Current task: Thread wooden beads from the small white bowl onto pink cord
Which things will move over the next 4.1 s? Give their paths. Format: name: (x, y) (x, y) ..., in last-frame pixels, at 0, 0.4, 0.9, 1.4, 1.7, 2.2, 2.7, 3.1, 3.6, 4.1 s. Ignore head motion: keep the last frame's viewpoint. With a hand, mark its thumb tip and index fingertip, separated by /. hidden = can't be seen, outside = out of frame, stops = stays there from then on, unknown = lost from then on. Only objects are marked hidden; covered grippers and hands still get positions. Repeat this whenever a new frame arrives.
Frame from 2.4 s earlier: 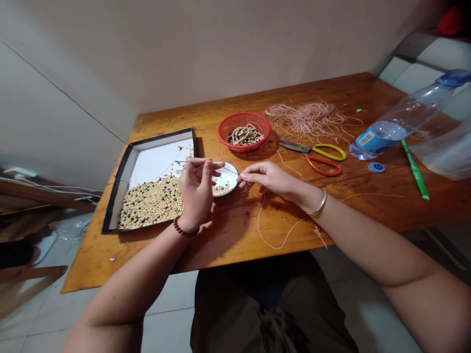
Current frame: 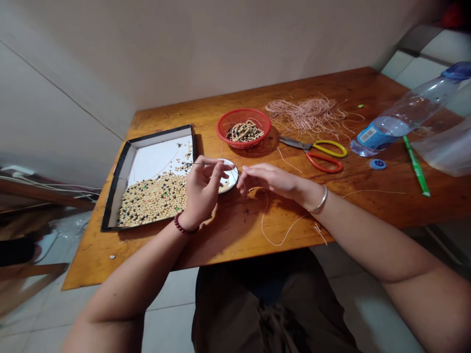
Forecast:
left hand: (225, 165)/(221, 167) (234, 173)/(232, 171) (238, 175)/(238, 170) (238, 177)/(239, 172) (239, 176)/(239, 172) (239, 175)/(240, 172) (235, 174)/(235, 173) (232, 171)/(231, 173) (237, 175)/(237, 174) (239, 179)/(238, 178)
right hand: (241, 169)/(240, 187) (243, 170)/(245, 180) (243, 170)/(248, 175) (243, 170)/(245, 176) (242, 170)/(243, 176) (242, 169)/(244, 175) (242, 171)/(244, 177) (247, 169)/(251, 173) (247, 165)/(249, 170) (244, 166)/(241, 184)

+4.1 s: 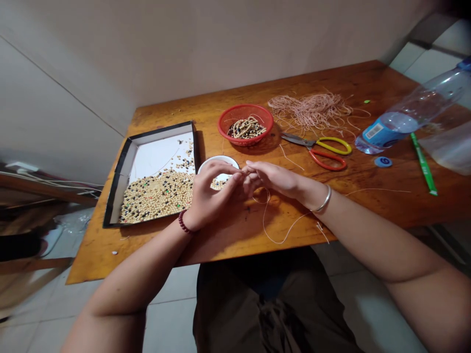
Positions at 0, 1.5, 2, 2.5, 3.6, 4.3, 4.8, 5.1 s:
pink cord strung with green and wooden beads: (256, 198) (253, 191) (252, 191) (252, 192) (249, 192) stops
left hand: (240, 176)/(239, 175) (226, 167)/(223, 166) (212, 170)/(209, 175) (215, 176)/(212, 179) (224, 178)/(222, 174) (221, 173)/(221, 170) stops
right hand: (245, 163)/(242, 181) (241, 167)/(242, 170) (240, 170)/(240, 173) (240, 172)/(240, 175) (240, 176)/(243, 180) stops

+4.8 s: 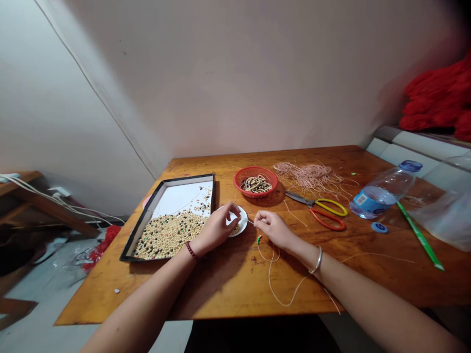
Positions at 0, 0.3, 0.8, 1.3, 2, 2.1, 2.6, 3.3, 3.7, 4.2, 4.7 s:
left hand: (239, 219)/(239, 216) (238, 218)/(240, 216) (237, 214)/(236, 210) (240, 212)/(234, 209) (241, 212)/(235, 209) (241, 212)/(235, 209) (241, 212)/(235, 209) (241, 211)/(236, 208) (241, 210)/(236, 208) (241, 210)/(236, 205) (239, 206)/(240, 210)

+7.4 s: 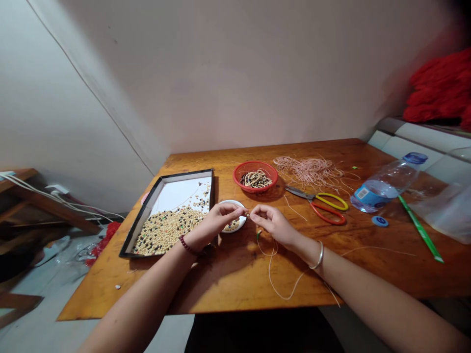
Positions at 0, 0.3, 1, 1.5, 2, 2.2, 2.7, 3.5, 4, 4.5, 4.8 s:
left hand: (246, 212)/(249, 217) (247, 211)/(249, 217) (225, 195)/(228, 194) (192, 209)/(196, 210) (193, 217)/(194, 218) (190, 220)/(191, 219) (188, 212)/(192, 212) (193, 218)/(192, 217) (210, 204)/(210, 205) (238, 209)/(236, 207) (239, 208)/(237, 204)
right hand: (249, 216)/(252, 220) (259, 205)/(256, 210) (248, 218)/(248, 224) (248, 219)/(249, 224) (247, 221)/(249, 226) (248, 221)/(249, 225) (248, 221)/(250, 225) (249, 220)/(250, 224) (248, 219)/(249, 225) (250, 218)/(250, 225) (252, 217)/(252, 224)

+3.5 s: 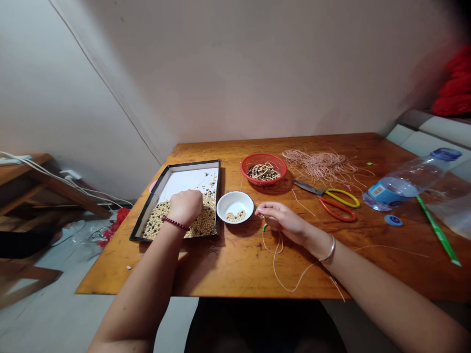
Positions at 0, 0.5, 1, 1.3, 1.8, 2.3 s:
left hand: (200, 207)/(198, 205) (217, 193)/(216, 195) (246, 199)/(243, 198) (247, 199)/(245, 194) (247, 199)/(246, 197) (248, 201)/(247, 198)

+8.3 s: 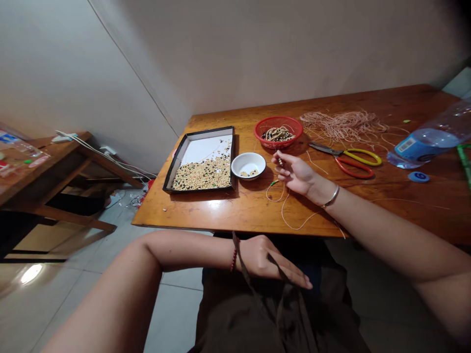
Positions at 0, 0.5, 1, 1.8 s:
left hand: (285, 286)/(307, 291) (195, 155)/(196, 155) (191, 168)/(189, 166) (188, 167)/(186, 166)
right hand: (275, 153)/(277, 158) (283, 147)/(283, 152) (280, 148)/(281, 153) (278, 146)/(278, 149)

